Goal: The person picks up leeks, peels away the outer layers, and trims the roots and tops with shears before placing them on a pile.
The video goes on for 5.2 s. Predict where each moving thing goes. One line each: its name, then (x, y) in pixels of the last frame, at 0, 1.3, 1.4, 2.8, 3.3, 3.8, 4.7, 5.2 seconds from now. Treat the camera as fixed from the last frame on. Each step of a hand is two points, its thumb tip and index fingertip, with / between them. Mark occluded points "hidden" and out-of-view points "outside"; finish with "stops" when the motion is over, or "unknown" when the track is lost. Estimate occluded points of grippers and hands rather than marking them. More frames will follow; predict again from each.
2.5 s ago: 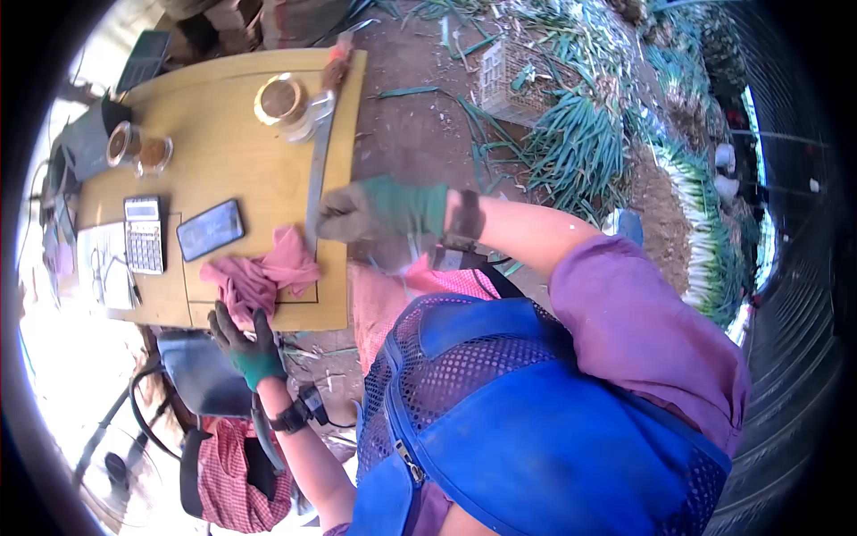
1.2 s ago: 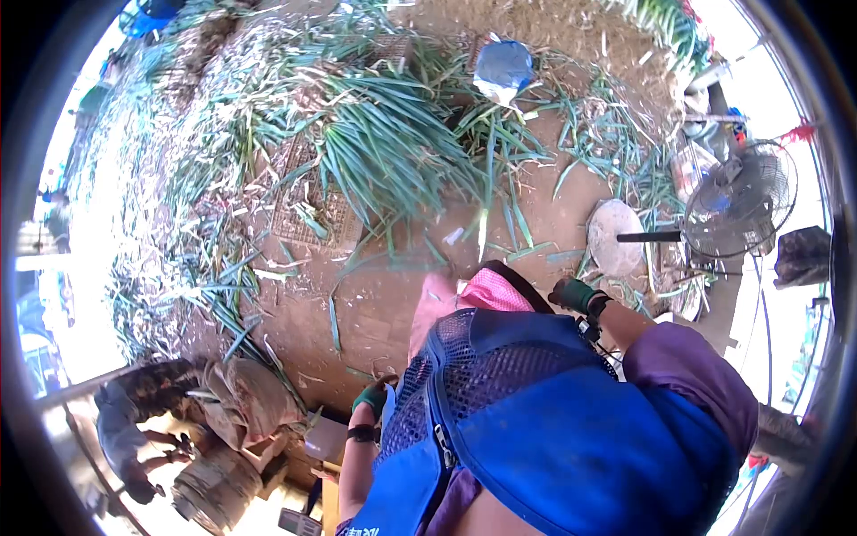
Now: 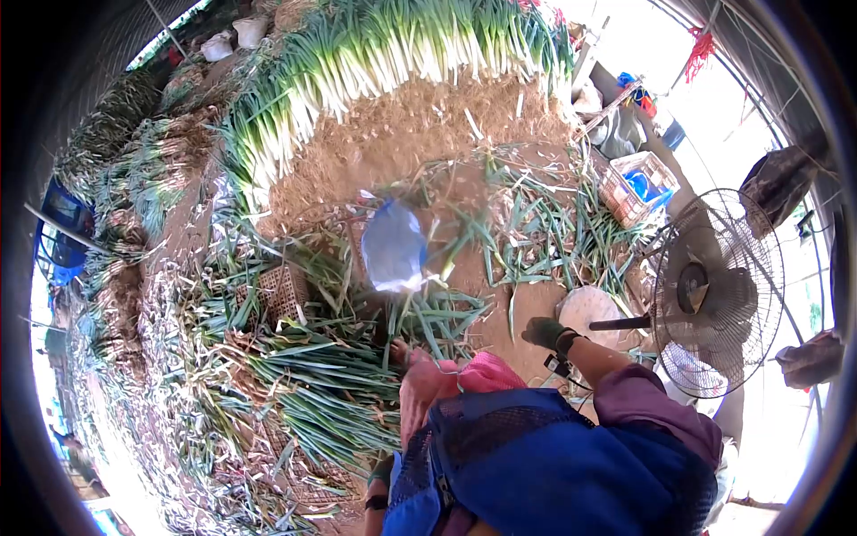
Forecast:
metal air gun with hose: hidden hidden hidden (266, 317) (266, 317) (260, 330) (293, 295) (296, 284)
long green and white leek: hidden hidden hidden hidden (231, 350) (245, 358) (275, 306) (244, 303)
left hand: (398, 459)/(402, 454) (300, 372)/(305, 373) (298, 374)/(303, 375) (275, 305)/(285, 312) (266, 334)/(269, 341) (258, 355)/(258, 367) (296, 307)/(291, 317) (257, 307)/(254, 318)
right hand: (524, 339)/(528, 334) (384, 228)/(393, 224) (370, 222)/(383, 213) (258, 221)/(262, 219) (254, 293)/(247, 294) (263, 319)/(253, 323) (302, 288)/(292, 286) (308, 279)/(292, 274)

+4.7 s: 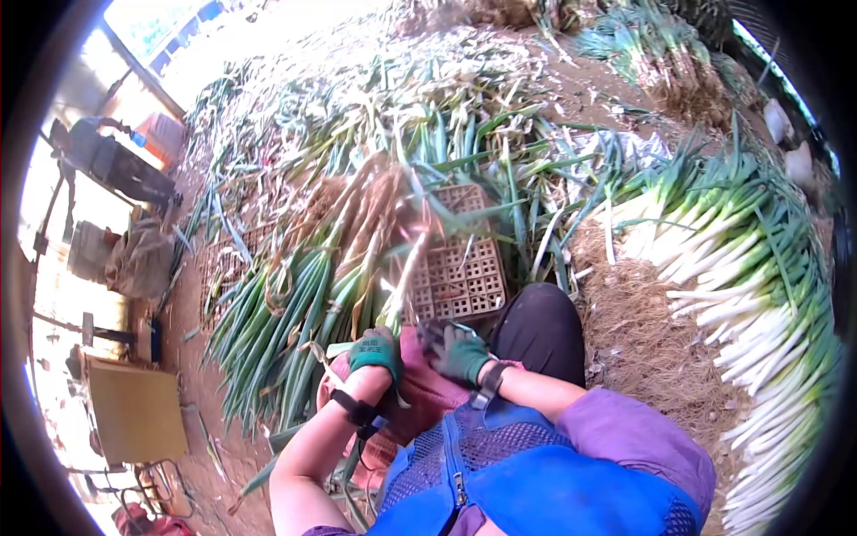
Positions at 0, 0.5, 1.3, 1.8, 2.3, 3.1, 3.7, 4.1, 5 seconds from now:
metal air gun with hose: (428, 332) (452, 339) (458, 397) (439, 330) (436, 339) (454, 323) (461, 327) (447, 368) (431, 358)
long green and white leek: (395, 308) (216, 390) (402, 335) (404, 335) (402, 363) (426, 354) stops
long green and white leek: hidden hidden hidden hidden hidden (351, 288) (287, 307) (386, 350) (390, 330)
left hand: (391, 351)/(376, 334) (221, 418)/(220, 382) (406, 355)/(399, 355) (400, 362)/(393, 353) (396, 371)/(400, 372) (355, 289)/(356, 288) (301, 307)/(293, 295) (394, 363)/(381, 359) (408, 347)/(381, 335)
right hand: (434, 358)/(449, 329) (458, 363)/(473, 330) (480, 432)/(468, 404) (443, 357)/(456, 344) (444, 365)/(451, 347) (451, 345)/(455, 317) (452, 348)/(464, 323) (457, 400)/(449, 371) (439, 384)/(446, 366)

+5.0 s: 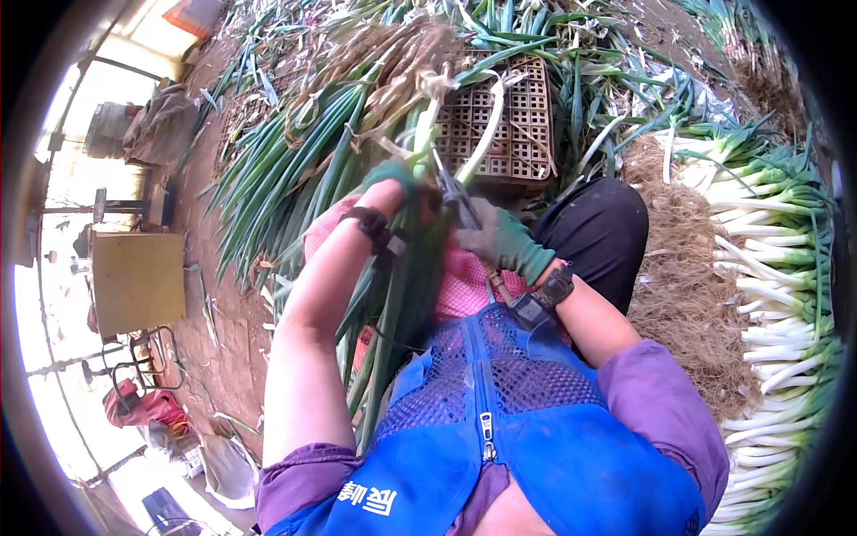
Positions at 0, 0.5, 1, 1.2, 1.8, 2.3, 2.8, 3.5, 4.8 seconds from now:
metal air gun with hose: (458, 201) (488, 227) (472, 156) (465, 207) (475, 143) (500, 158) (497, 171) (505, 170) (496, 161)
long green and white leek: (416, 167) (417, 193) (420, 198) (407, 194) (429, 208) (426, 186) (417, 205) (417, 205) hidden
long green and white leek: hidden hidden hidden hidden hidden hidden hidden (338, 102) (451, 156)
left hand: (433, 189)/(405, 174) (405, 198)/(413, 202) (394, 203)/(408, 199) (404, 200)/(396, 192) (442, 214)/(429, 214) (441, 195)/(448, 197) (405, 136)/(401, 149) (343, 113)/(329, 113) (459, 164)/(437, 178)
right hand: (461, 232)/(474, 217) (488, 266)/(488, 228) (471, 185)/(484, 175) (471, 234)/(480, 223) (474, 168)/(490, 164) (495, 190)/(505, 188) (489, 188)/(500, 182) stops

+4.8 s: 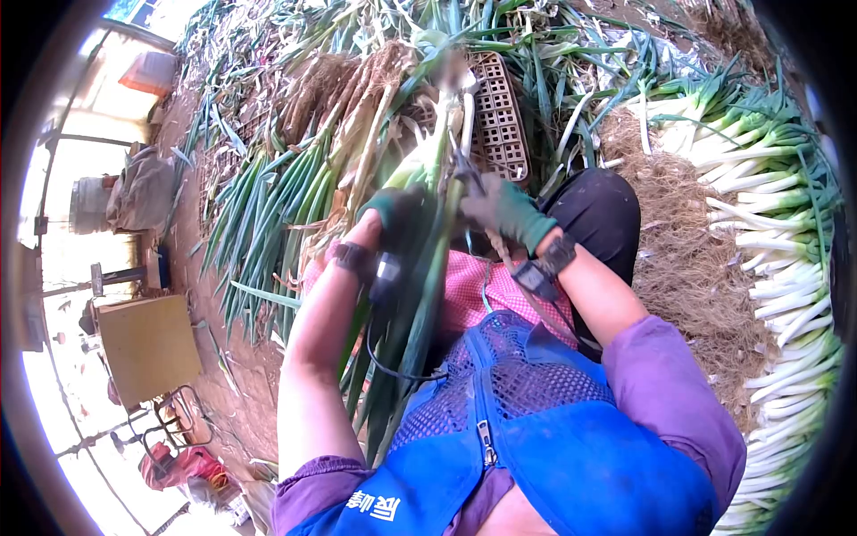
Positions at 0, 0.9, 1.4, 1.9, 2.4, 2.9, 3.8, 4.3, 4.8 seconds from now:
metal air gun with hose: (469, 176) (452, 131) (460, 186) (469, 197) (475, 245) (473, 243) (475, 136) (479, 177) (472, 188)
long green and white leek: (356, 188) (356, 188) (360, 180) (251, 135) (391, 189) (404, 186) (421, 182) (413, 176) (413, 176)
long green and white leek: hidden hidden hidden hidden hidden hidden hidden (331, 158) (321, 172)
left hand: (432, 189)/(415, 205) (430, 216)/(424, 218) (365, 190)/(354, 180) (270, 113)/(262, 103) (388, 209)/(395, 196) (416, 206)/(403, 194) (417, 200)/(421, 210) (382, 177)/(366, 185) (320, 179)/(310, 170)
right hand: (469, 200)/(481, 192) (448, 155)/(465, 151) (465, 213)/(475, 190) (465, 222)/(474, 207) (484, 278)/(482, 248) (479, 282)/(481, 256) (471, 155)/(484, 165) (478, 204)/(485, 198) (470, 215)/(477, 198)

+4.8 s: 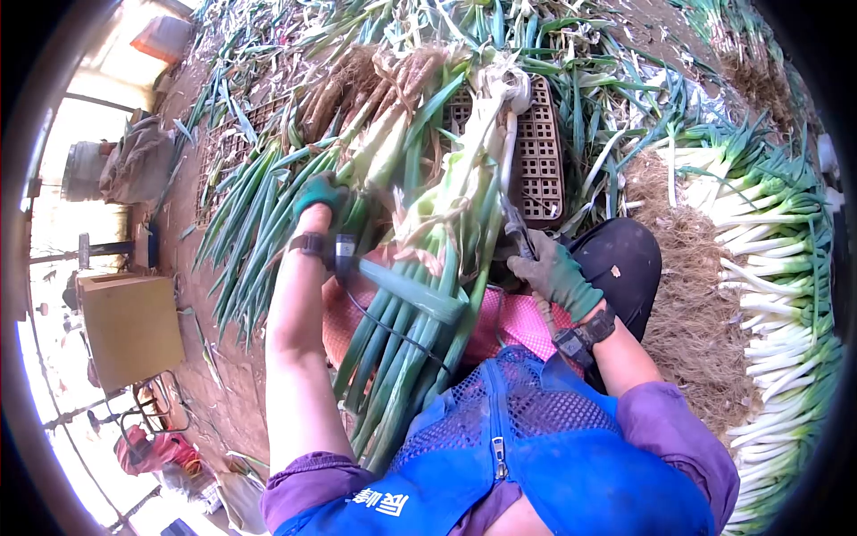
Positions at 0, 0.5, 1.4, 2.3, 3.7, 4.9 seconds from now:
metal air gun with hose: (517, 230) (508, 268) (529, 256) (472, 139) (521, 223) (450, 174)
long green and white leek: (345, 181) (414, 193) (455, 196) (435, 185) (429, 209) (429, 209)
long green and white leek: hidden hidden hidden (371, 156) (363, 165) (382, 191)
left hand: (343, 188)/(332, 176) (415, 207)/(403, 206) (465, 209)/(430, 189) (435, 181)/(417, 156) (358, 198)/(362, 179) (388, 213)/(390, 209)
right hand: (513, 261)/(518, 241) (518, 304)/(515, 276) (525, 295)/(525, 275) (469, 175)/(488, 174) (520, 257)/(526, 252) (454, 209)/(469, 214)

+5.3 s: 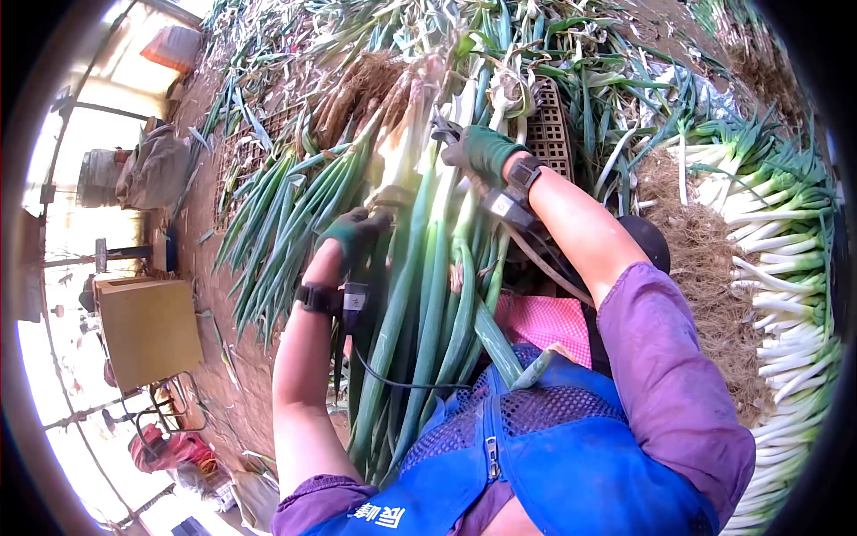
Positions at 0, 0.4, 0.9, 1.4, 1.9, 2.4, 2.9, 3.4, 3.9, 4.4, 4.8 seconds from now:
metal air gun with hose: (447, 133) (450, 156) (441, 145) (487, 148) (527, 151) stops
long green and white leek: (388, 198) (402, 183) (417, 193) (419, 181) hidden hidden hidden hidden hidden hidden hidden
bunch of peeled leeks: hidden hidden hidden hidden (437, 198) (418, 229) (464, 246) (410, 315) (368, 330) (296, 374) (285, 431)
left hand: (389, 216)/(382, 211) (408, 187)/(404, 189) (423, 202)/(416, 191) (415, 166)/(401, 148) (412, 189)/(417, 181) (398, 154)/(405, 140) (306, 256)/(325, 236) (403, 306)/(409, 273) (274, 319)/(274, 280) (229, 235)/(259, 207) (283, 419)/(295, 337)
right hand: (453, 155)/(464, 169) (455, 185)/(471, 184) (448, 160)/(465, 162) (493, 152)/(499, 151) (440, 143)/(432, 148) (429, 122)/(411, 115) (495, 78)/(497, 85) (424, 110)/(392, 119) (340, 103)/(313, 97) (392, 338)/(390, 335) outside

